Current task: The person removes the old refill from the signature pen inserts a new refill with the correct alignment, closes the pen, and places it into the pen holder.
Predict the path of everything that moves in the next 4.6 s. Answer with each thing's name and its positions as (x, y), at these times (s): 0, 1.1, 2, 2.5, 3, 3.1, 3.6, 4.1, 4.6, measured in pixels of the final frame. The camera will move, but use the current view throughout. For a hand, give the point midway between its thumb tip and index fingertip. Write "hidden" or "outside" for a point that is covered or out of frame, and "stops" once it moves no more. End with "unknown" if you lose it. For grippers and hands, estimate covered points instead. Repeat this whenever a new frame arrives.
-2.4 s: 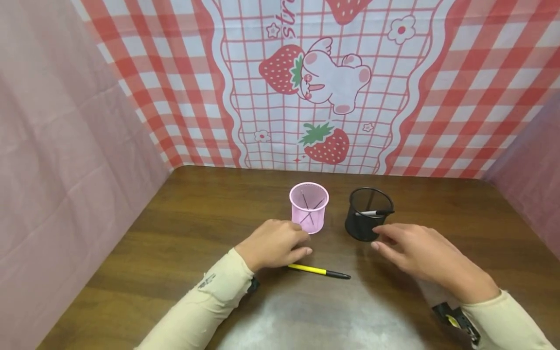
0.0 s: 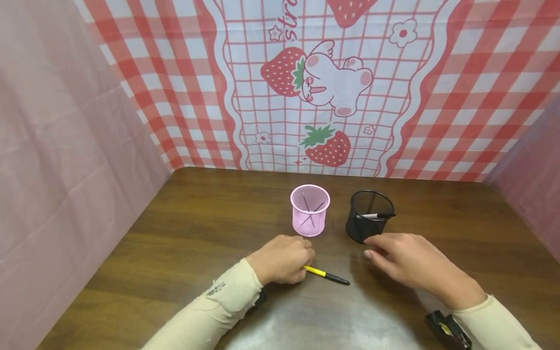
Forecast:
yellow pen barrel: (316, 271) (322, 255) (327, 256) (328, 256) (329, 256) stops
black pen grip section with refill: (338, 279) (345, 256) (348, 256) stops
left hand: (307, 266) (313, 253) (317, 254) (319, 254) (320, 254) (321, 254) (325, 254) (329, 255) (330, 257)
right hand: (370, 249) (362, 253) (359, 256) (358, 259) (356, 260) stops

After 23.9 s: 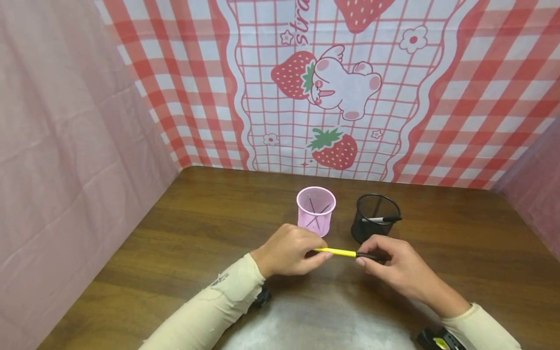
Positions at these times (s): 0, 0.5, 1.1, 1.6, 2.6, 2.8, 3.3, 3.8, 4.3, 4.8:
yellow pen barrel: (336, 252) (336, 252) (337, 251) (335, 249) (337, 252) (337, 251) (336, 252) (335, 251) (329, 245) (323, 242)
left hand: (330, 253) (330, 254) (330, 253) (328, 252) (330, 255) (329, 254) (329, 255) (328, 254) (321, 247) (316, 245)

